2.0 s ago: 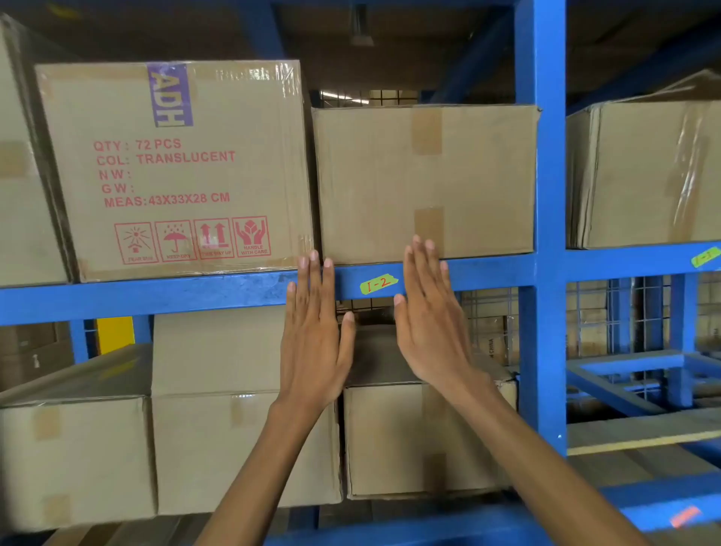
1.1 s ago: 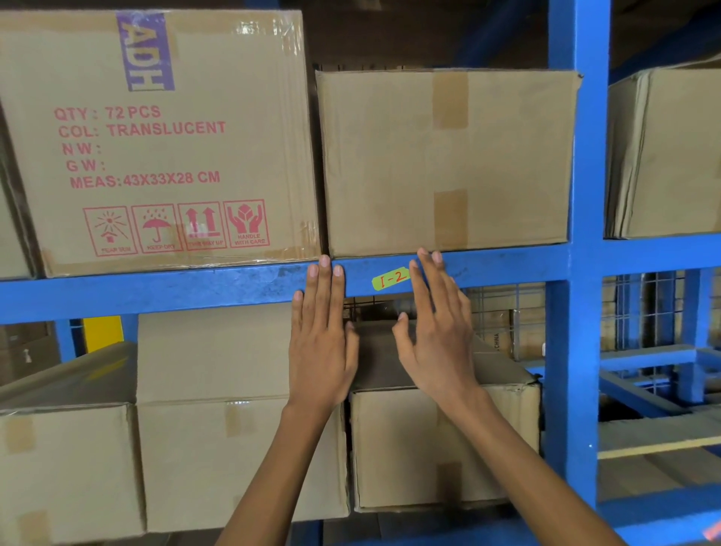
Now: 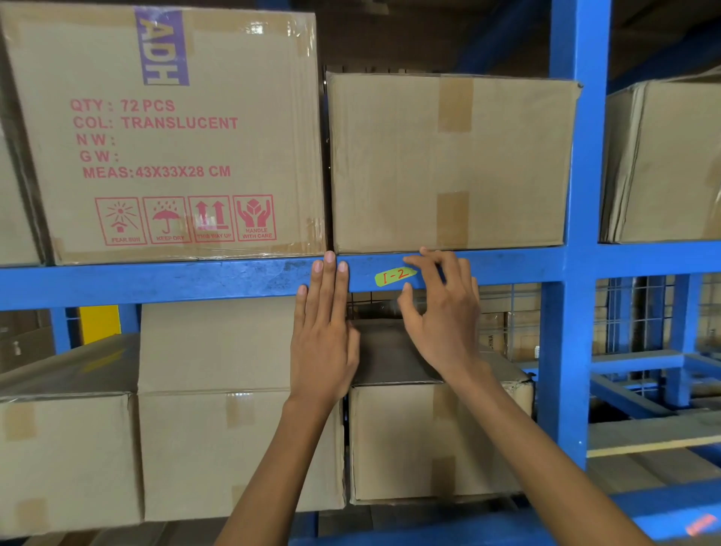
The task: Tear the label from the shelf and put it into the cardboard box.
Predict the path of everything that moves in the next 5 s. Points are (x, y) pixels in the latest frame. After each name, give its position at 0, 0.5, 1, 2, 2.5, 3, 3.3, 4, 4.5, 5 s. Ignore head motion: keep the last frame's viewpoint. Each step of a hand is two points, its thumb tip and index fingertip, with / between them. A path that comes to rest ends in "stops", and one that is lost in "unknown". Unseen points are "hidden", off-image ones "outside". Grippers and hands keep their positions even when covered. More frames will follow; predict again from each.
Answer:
small yellow label marked 1-2: (394, 276) (403, 284) (550, 267) outside outside outside outside outside outside hidden
left hand: (341, 326)/(335, 263) (344, 330)/(336, 264) (513, 318)/(491, 256) (613, 527)/(580, 459) outside outside outside outside outside outside
right hand: (409, 287)/(413, 263) (423, 286)/(423, 281) (575, 277)/(569, 273) outside outside outside outside outside outside outside

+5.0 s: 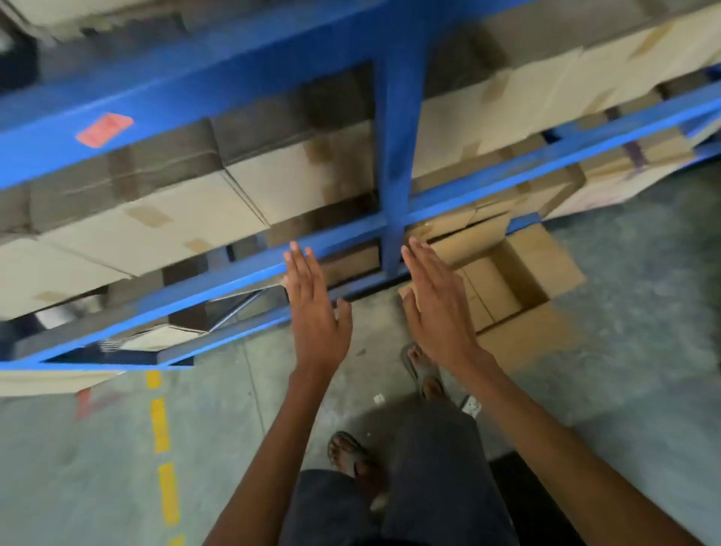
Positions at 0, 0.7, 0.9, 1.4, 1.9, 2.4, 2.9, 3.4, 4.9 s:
small red label: (104, 129) (104, 129) (104, 129) (104, 129) (104, 129) (91, 128) outside (276, 85) (468, 270)
left hand: (338, 302)/(307, 251) (133, 231)/(17, 152) (111, 205)/(7, 124) (115, 208)/(23, 124) (114, 209)/(21, 123) (111, 211)/(21, 125) (123, 191)/(14, 122) (290, 168)/(201, 86) (421, 256)/(400, 221)
right hand: (411, 289)/(409, 248) (167, 184)/(123, 109) (180, 183)/(133, 107) (185, 175)/(148, 112) (142, 159)/(123, 117) (118, 125)/(125, 124) (40, 169)/(55, 168) (324, 96)/(333, 94) (469, 292)/(462, 286)

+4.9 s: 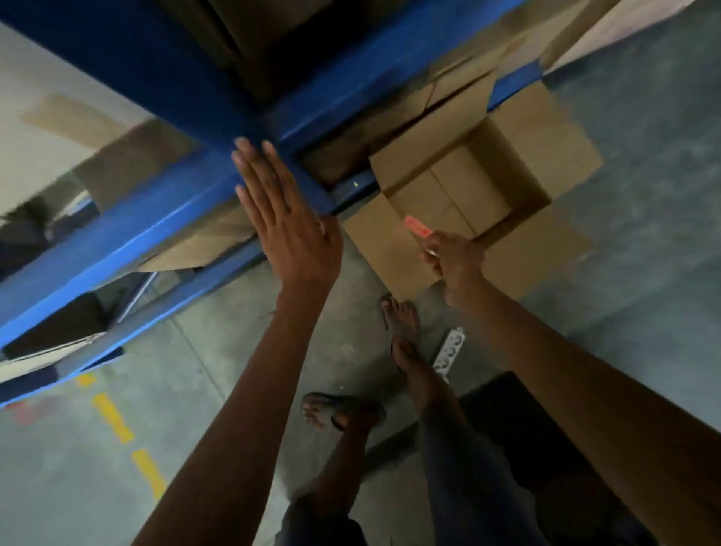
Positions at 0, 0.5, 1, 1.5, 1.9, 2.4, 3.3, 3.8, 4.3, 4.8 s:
small red label: (417, 226) (408, 213) (402, 204) stops

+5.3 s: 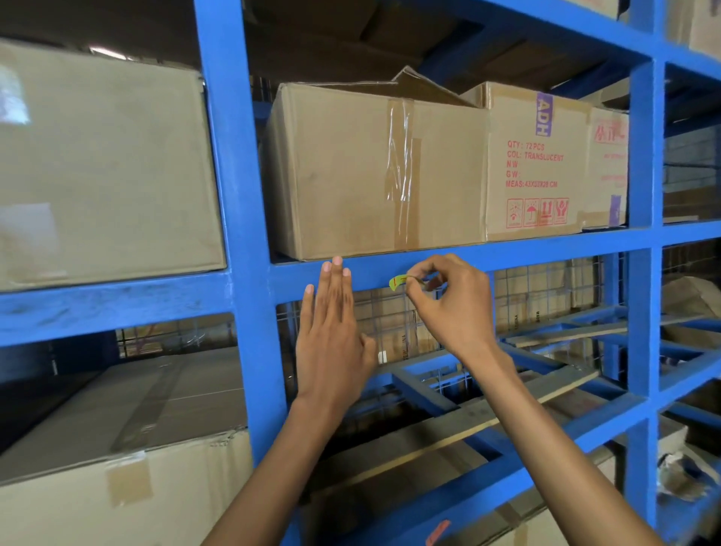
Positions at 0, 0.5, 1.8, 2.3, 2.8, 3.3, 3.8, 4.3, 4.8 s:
small yellow label marked 1-3: (399, 281) (324, 343) outside outside outside stops
left hand: (364, 329)/(341, 267) (302, 396)/(265, 330) outside outside outside outside outside outside outside/(390, 542)
right hand: (409, 279)/(411, 279) (338, 345)/(336, 344) outside outside outside outside outside outside/(480, 516) outside/(454, 526)

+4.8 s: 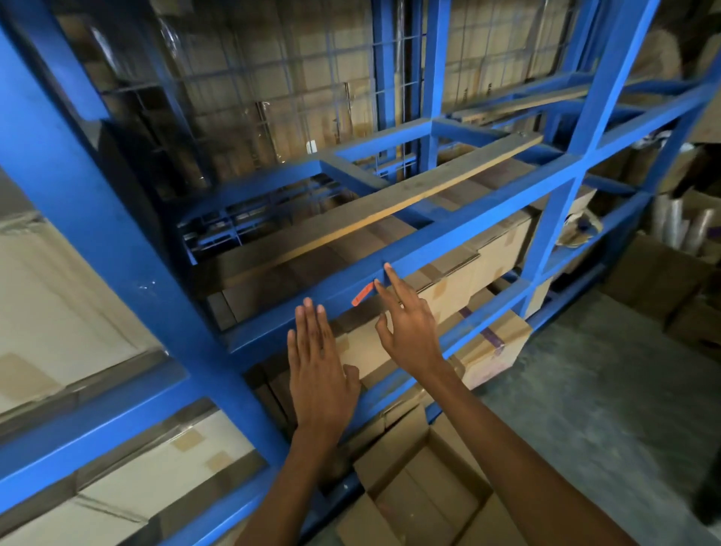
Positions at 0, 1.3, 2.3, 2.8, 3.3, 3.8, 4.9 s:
small red label: (363, 294) (331, 327) (330, 452) (375, 506) (406, 521) (405, 503) (385, 518)
left hand: (346, 362)/(313, 306) (312, 389)/(277, 334) (285, 472)/(251, 423) (317, 486)/(282, 455) (332, 510)/(299, 492) (338, 509)/(305, 493) outside/(338, 537)
right hand: (385, 318)/(381, 285) (347, 330)/(352, 328) (348, 458)/(348, 459) (388, 516)/(390, 518) (407, 524)/(417, 531) (407, 505)/(412, 511) outside

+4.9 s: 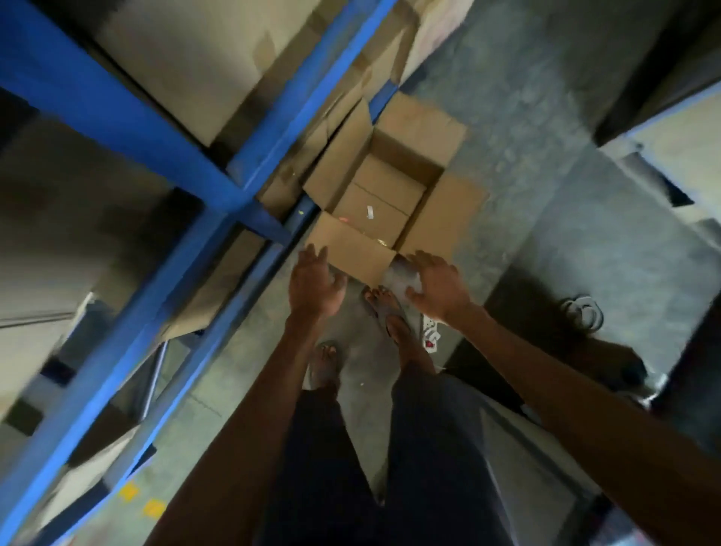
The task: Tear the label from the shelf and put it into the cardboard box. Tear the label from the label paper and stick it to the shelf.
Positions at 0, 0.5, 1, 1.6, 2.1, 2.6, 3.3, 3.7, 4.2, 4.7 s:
left hand: (339, 272)/(322, 246) (567, 483)/(589, 436) outside outside outside outside unknown
right hand: (403, 289)/(410, 254) outside/(685, 539) outside outside outside outside unknown

